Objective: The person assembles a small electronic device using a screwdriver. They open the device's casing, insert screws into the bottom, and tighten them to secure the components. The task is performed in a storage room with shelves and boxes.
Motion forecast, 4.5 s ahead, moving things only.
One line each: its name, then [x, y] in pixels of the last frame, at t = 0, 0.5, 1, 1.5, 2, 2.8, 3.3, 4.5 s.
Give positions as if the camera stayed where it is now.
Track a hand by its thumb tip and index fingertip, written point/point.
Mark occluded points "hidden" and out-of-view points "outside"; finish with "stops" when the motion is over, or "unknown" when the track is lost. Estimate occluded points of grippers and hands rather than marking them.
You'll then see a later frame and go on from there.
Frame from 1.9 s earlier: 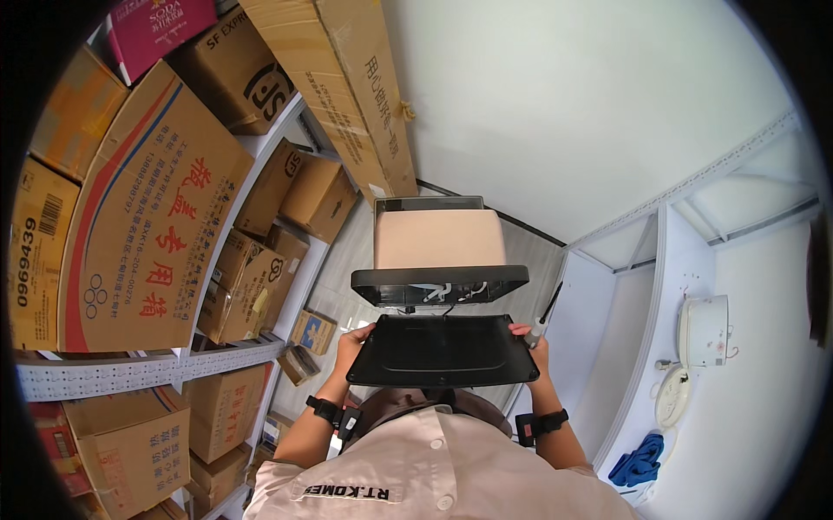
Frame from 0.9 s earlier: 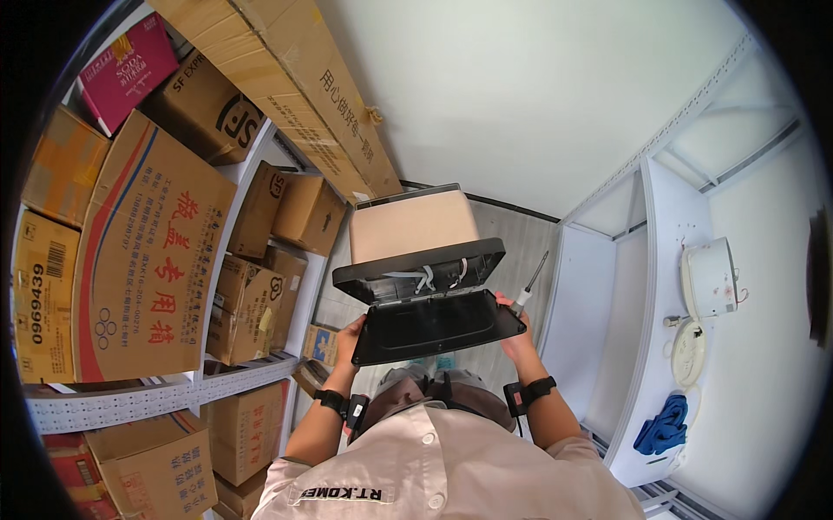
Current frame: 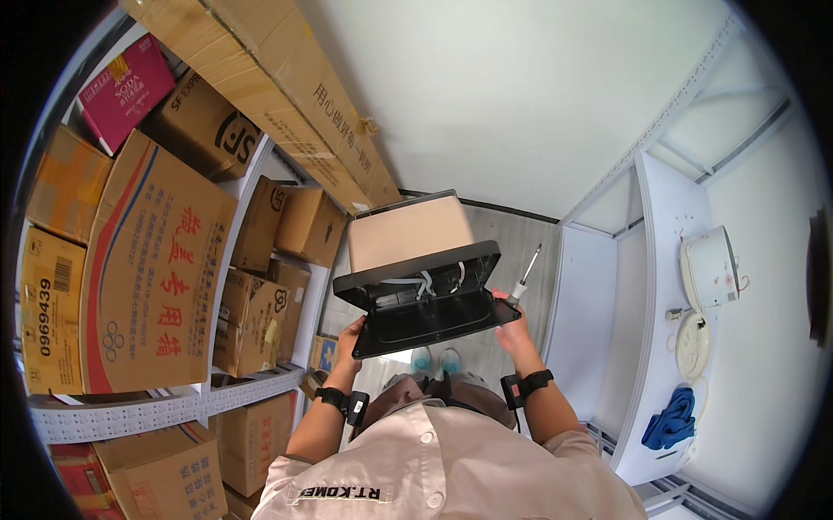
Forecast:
black plastic back panel: [433, 324] [428, 307] [424, 291] [425, 288] [431, 298] [420, 293] [425, 301] [434, 336]
gray-handled screwdriver: [519, 287] [515, 275] [510, 273] [510, 273] [517, 277] [511, 275] [519, 281] [522, 300]
left hand: [371, 325]/[367, 315] [367, 320]/[365, 314] [368, 312]/[370, 313] [367, 310]/[368, 311] [371, 312]/[371, 315] [359, 313]/[348, 308] [356, 316]/[354, 300] [368, 377]/[368, 374]
right hand: [499, 299]/[496, 294] [490, 295]/[492, 280] [486, 284]/[493, 282] [484, 285]/[491, 282] [491, 287]/[495, 279] [485, 287]/[492, 275] [491, 293]/[497, 283] [501, 312]/[502, 308]

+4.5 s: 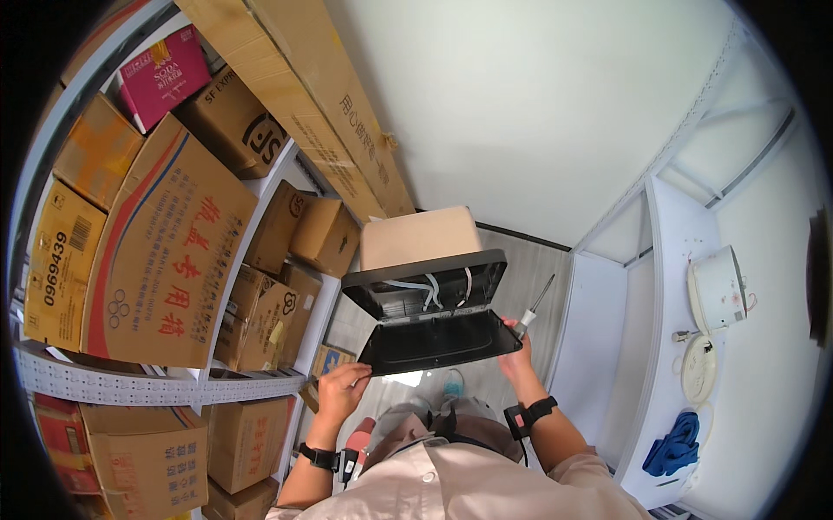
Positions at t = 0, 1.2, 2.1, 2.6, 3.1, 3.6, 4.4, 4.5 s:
black plastic back panel: [437, 343] [445, 434] [440, 336] [437, 330] [439, 325] [437, 319] stops
gray-handled screwdriver: [528, 316] [550, 407] [536, 310] [531, 305] [531, 299] stops
left hand: [367, 376]/[367, 373] [371, 471]/[372, 471] [371, 372]/[371, 368] [369, 362]/[369, 358] [370, 354]/[369, 348] [367, 348]/[367, 343] stops
right hand: [506, 326]/[507, 323] [524, 412]/[525, 409] [511, 322]/[514, 317] [511, 315]/[510, 312] [510, 311]/[509, 307] stops

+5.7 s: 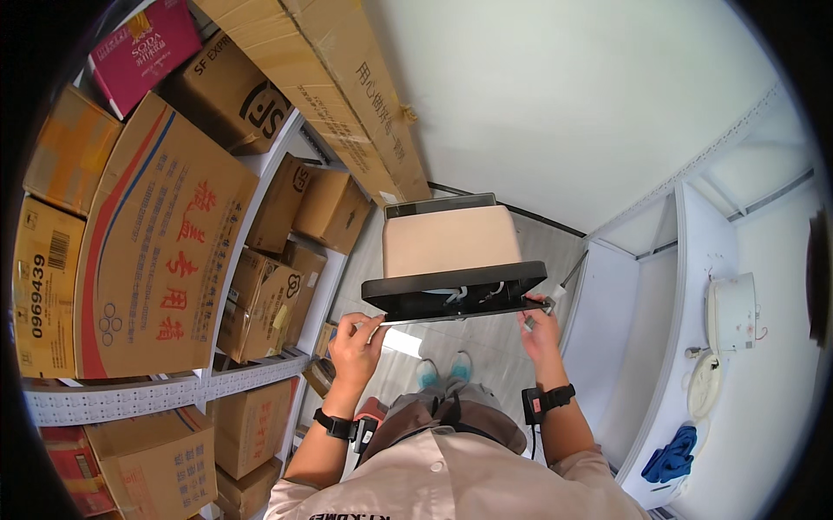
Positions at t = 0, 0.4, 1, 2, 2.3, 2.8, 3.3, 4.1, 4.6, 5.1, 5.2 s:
gray-handled screwdriver: [558, 292] [556, 288] [554, 289] [561, 267] [563, 267] [564, 267] [569, 274] [459, 323] [485, 316] [478, 331] [473, 337]
left hand: [385, 327]/[378, 321] [377, 310]/[359, 283] [383, 300]/[370, 278] [383, 300]/[370, 276] [388, 299]/[371, 277] [390, 301]/[371, 273] [362, 307]/[343, 290] [394, 318]/[419, 313] [373, 323]/[381, 343] [390, 334]/[399, 330] [395, 335]/[403, 330]
right hand: [527, 308]/[536, 299] [524, 300]/[530, 295] [520, 295]/[530, 290] [530, 276]/[540, 260] [531, 277]/[540, 260] [532, 277]/[542, 260] [540, 285]/[552, 268] [448, 352]/[456, 336] [467, 350]/[475, 338] [466, 364]/[473, 347] [464, 368]/[470, 352]

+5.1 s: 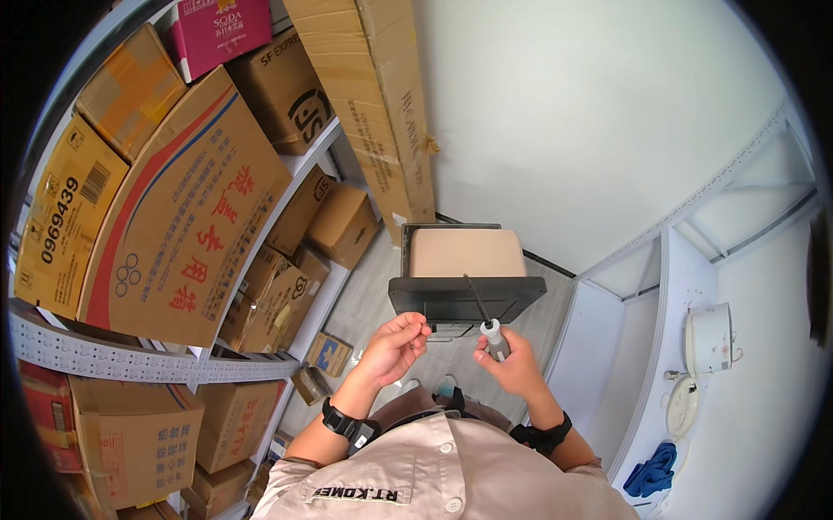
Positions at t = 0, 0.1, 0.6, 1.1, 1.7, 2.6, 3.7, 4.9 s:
gray-handled screwdriver: [489, 326] [485, 331] [468, 346] [460, 351] [467, 350] [463, 345] [409, 351] [402, 346]
small metal screw: [427, 321] [430, 320] [420, 315] [400, 321] [408, 315] [411, 315] [401, 299] [403, 305]
left hand: [416, 321]/[423, 319] [420, 323]/[427, 320] [409, 319]/[415, 315] [390, 322]/[397, 318] [399, 314]/[407, 317] [405, 309]/[410, 312] [397, 294]/[402, 300] [400, 298]/[402, 306]
right hand: [477, 354]/[484, 340] [475, 357]/[481, 344] [470, 369]/[473, 352] [470, 375]/[469, 352] [474, 372]/[474, 348] [476, 369]/[475, 343] [403, 377]/[417, 360] [392, 368]/[409, 354]

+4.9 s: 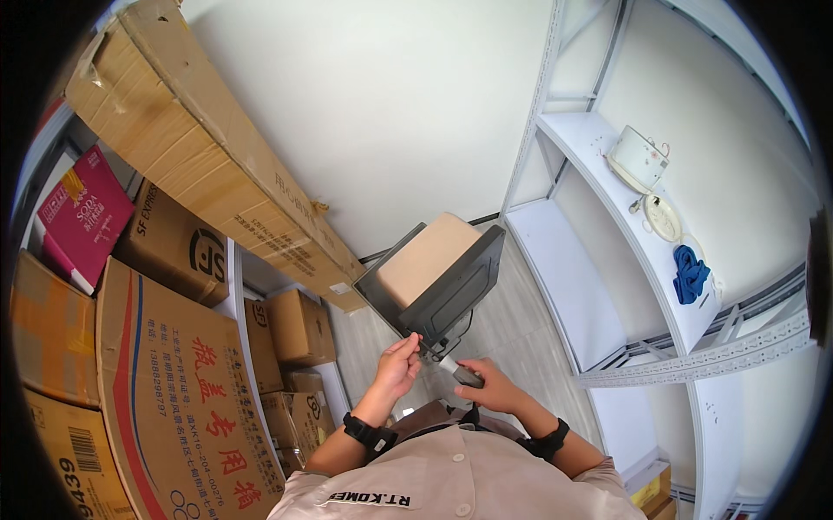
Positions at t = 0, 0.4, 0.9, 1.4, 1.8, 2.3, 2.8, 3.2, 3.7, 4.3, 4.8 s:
gray-handled screwdriver: [449, 365] [448, 363] [447, 358] [446, 361] [445, 360] [445, 357] [444, 360] [444, 361] [444, 362] [447, 361] [468, 362]
right hand: [460, 387]/[459, 366] [468, 380]/[461, 365] [471, 380]/[475, 355] [465, 382]/[461, 366] [468, 382]/[469, 362] [464, 383]/[464, 356] [465, 378]/[461, 363] [466, 373]/[461, 365] [461, 379]/[459, 369] [465, 377]/[462, 369] [491, 374]/[482, 370]

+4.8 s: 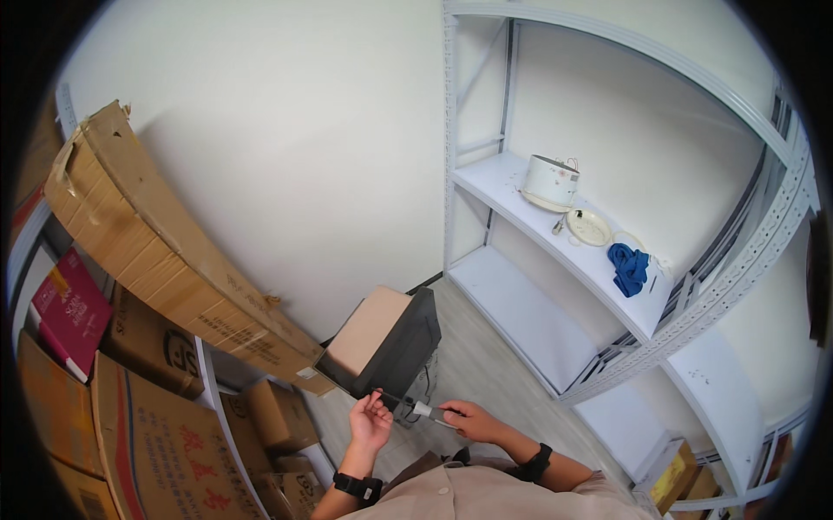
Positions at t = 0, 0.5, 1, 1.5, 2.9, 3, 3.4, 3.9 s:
gray-handled screwdriver: [422, 409] [470, 401] [537, 382] [565, 370] [589, 365] [591, 366] [582, 365] [542, 376]
small metal screw: hidden hidden hidden hidden [550, 366] [553, 363] [540, 351] [493, 367]
left hand: [369, 396]/[378, 391] [421, 393]/[426, 388] [489, 373]/[493, 372] [530, 356]/[534, 355] [550, 366]/[546, 369] [554, 363]/[550, 365] [537, 349]/[538, 353] [486, 365]/[492, 364]
right hand: [444, 415]/[437, 414] [494, 404]/[482, 406] [558, 384]/[545, 384] [586, 373]/[573, 374] [607, 361]/[598, 361] [609, 359]/[599, 362] [602, 365]/[591, 366] [563, 383]/[557, 373]

